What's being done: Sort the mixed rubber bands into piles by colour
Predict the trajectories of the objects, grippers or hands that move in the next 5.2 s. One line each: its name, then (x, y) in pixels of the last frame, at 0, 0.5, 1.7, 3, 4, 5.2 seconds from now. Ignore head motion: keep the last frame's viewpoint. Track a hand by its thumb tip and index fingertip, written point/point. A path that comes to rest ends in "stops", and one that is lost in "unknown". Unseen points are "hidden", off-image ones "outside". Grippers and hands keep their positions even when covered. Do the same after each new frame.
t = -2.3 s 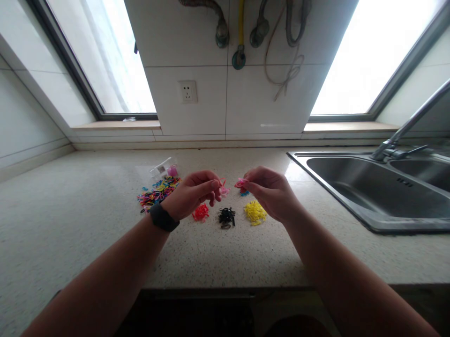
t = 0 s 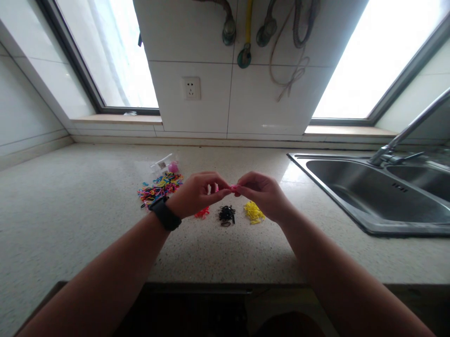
bunch of pink and red rubber bands: (234, 189) (240, 184) (245, 182) stops
left hand: (231, 193)/(230, 193) (228, 190)/(227, 190) (225, 184)/(223, 188) stops
right hand: (236, 190)/(239, 188) (241, 184)/(244, 182) (246, 179)/(248, 179) stops

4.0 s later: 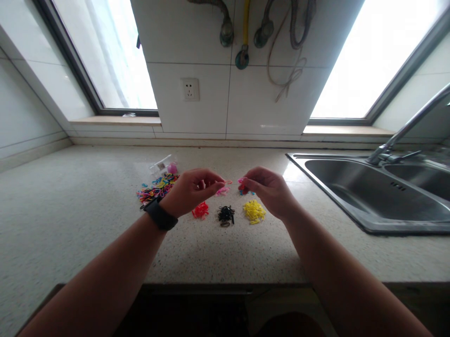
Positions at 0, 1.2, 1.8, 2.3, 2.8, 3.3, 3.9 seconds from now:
bunch of pink and red rubber bands: (242, 184) (244, 184) (244, 183) (243, 185) (237, 188) (231, 192) (230, 188)
red rubber band: (227, 183) (224, 182) (221, 182) (202, 200) hidden hidden hidden
left hand: (223, 186)/(222, 185) (222, 185)/(223, 186) (218, 184)/(219, 188) (202, 200)/(201, 202) (223, 192)/(225, 190) (233, 197)/(231, 196) (233, 193)/(231, 196)
right hand: (243, 181)/(244, 182) (244, 180)/(247, 181) (245, 180)/(247, 181) (243, 182)/(245, 182) (238, 188)/(240, 187) (233, 191)/(234, 190) (232, 190)/(235, 189)

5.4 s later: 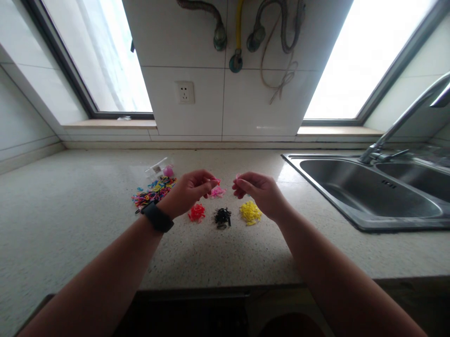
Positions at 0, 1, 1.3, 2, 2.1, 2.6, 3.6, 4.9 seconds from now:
right hand: (236, 181)/(236, 185) (239, 176)/(235, 182) (240, 177)/(235, 182) (239, 180)/(236, 181) (238, 181)/(235, 181) (236, 184)/(234, 182) (228, 179)/(226, 181) (224, 186)/(223, 188)

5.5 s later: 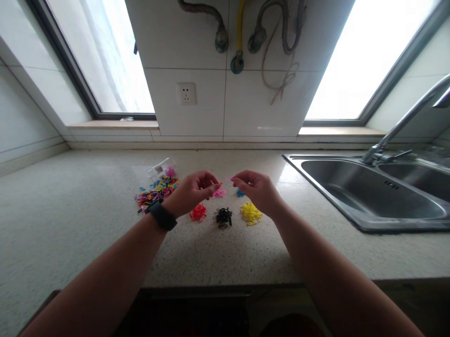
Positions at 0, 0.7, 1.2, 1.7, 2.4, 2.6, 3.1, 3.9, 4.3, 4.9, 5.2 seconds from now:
right hand: (233, 181)/(232, 183) (237, 182)/(236, 184) (238, 183)/(236, 183) (239, 182)/(238, 186) (237, 185)/(236, 188) stops

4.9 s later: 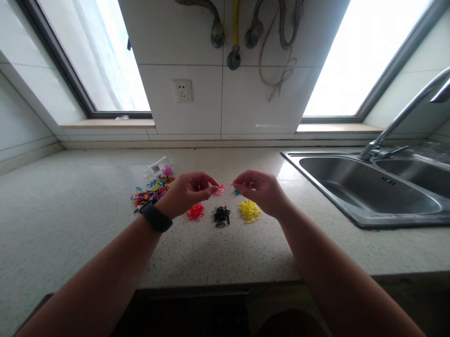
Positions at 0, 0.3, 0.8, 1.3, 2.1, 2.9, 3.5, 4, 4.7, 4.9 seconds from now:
red rubber band: (221, 187) (221, 186) (221, 187) (221, 186) (220, 186) (217, 186) (193, 204) hidden hidden hidden
pink rubber band: (232, 183) (231, 184) (230, 184) (230, 184) (230, 183) (231, 184) (232, 184) (237, 178) (237, 174) (230, 178)
left hand: (218, 190)/(217, 189) (218, 189)/(217, 189) (218, 189)/(217, 190) (218, 188)/(218, 189) (217, 190)/(216, 188) (213, 190)/(213, 188) (192, 204)/(190, 205) (197, 196)/(189, 202) (200, 191)/(197, 194) (199, 189)/(196, 191)
right hand: (234, 186)/(234, 186) (234, 186)/(234, 186) (233, 186)/(234, 186) (234, 186)/(235, 186) (234, 186)/(235, 185) (235, 186)/(234, 185) (236, 186)/(236, 186) (240, 180)/(241, 180) (241, 180)/(243, 179) (233, 183)/(233, 183)

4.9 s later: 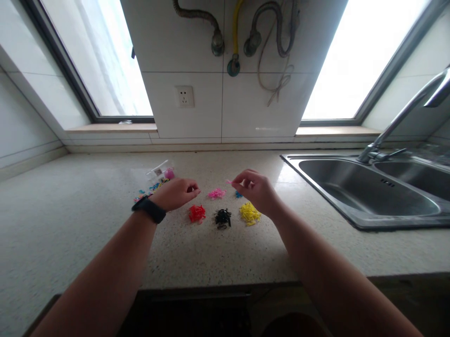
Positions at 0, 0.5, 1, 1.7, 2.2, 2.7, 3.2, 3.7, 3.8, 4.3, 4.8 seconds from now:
pink rubber band: (230, 182) (219, 195) hidden hidden hidden hidden hidden hidden hidden hidden hidden
pink rubber band: hidden hidden hidden hidden hidden (174, 181) (191, 177) (208, 180) (211, 182) (221, 188) (224, 185)
black rubber band: hidden hidden hidden hidden hidden hidden (192, 178) (211, 181) (213, 183) (219, 188) (219, 188)
left hand: (200, 192)/(197, 195) (198, 191)/(196, 193) (190, 182)/(188, 186) (170, 182)/(168, 184) (172, 193)/(172, 191) (174, 184)/(173, 184) (188, 177)/(189, 178) (207, 181)/(206, 182) (210, 182)/(209, 184) (219, 188)/(218, 190) (218, 189)/(217, 189)
right hand: (233, 186)/(233, 187) (222, 196)/(221, 195) (240, 182)/(240, 186) (241, 186)/(242, 190) (240, 188)/(241, 193) (240, 189)/(240, 194) (237, 190)/(237, 194) (232, 190)/(231, 191) (230, 189)/(230, 189) (226, 190)/(226, 191) (229, 187)/(230, 188)

